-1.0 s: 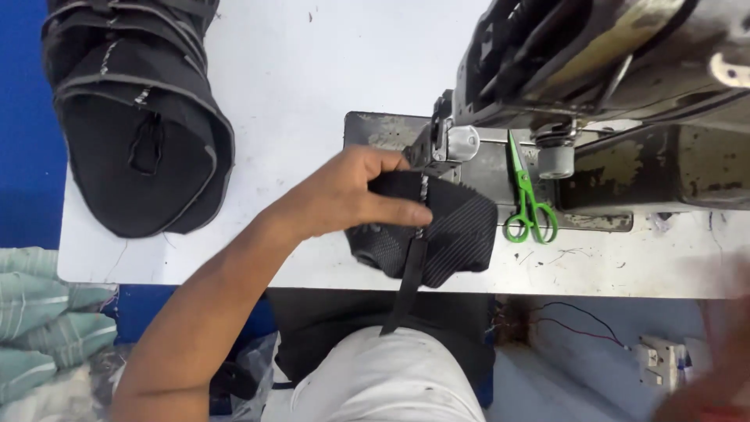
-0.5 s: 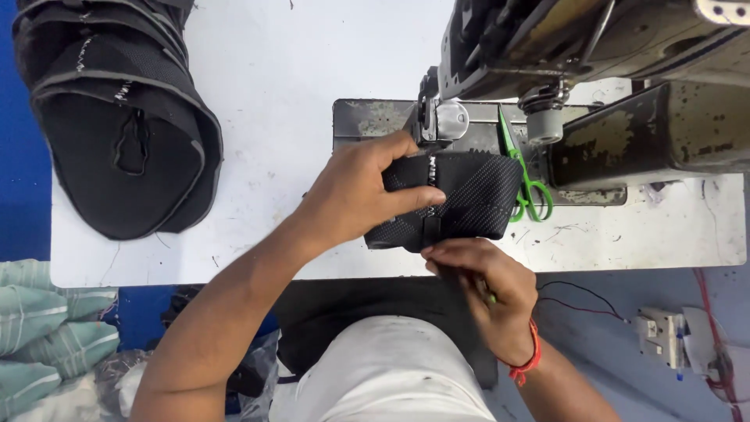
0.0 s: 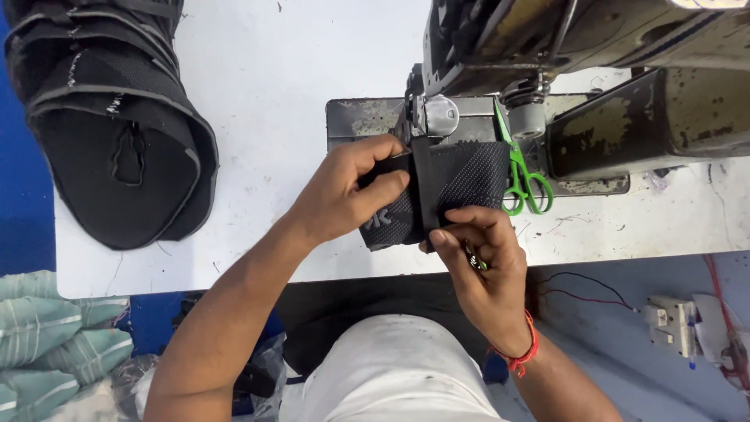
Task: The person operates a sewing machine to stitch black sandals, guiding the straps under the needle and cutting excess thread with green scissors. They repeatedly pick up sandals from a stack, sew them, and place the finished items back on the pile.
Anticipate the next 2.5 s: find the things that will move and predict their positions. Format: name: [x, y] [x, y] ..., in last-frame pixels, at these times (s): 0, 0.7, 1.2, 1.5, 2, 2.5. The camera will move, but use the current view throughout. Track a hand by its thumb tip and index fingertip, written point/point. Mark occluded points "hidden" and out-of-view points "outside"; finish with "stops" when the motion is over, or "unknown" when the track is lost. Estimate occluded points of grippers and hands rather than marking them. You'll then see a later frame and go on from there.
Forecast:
black mesh sandal upper with strap: [431, 195] [422, 188] [421, 197] [409, 214] [408, 196] [401, 168]
small metal thread snips: [475, 258] [477, 249] [484, 268] [442, 163] [456, 128] [469, 121]
left hand: [409, 180]/[407, 182] [414, 168]/[407, 172] [412, 173]/[399, 179] [408, 191]/[401, 188] [405, 169]/[401, 176] [400, 140]/[393, 151]
right hand: [439, 238]/[453, 217] [438, 236]/[452, 210] [435, 253]/[438, 225] [417, 159]/[437, 147] [426, 128]/[440, 118] [424, 141]/[425, 115]

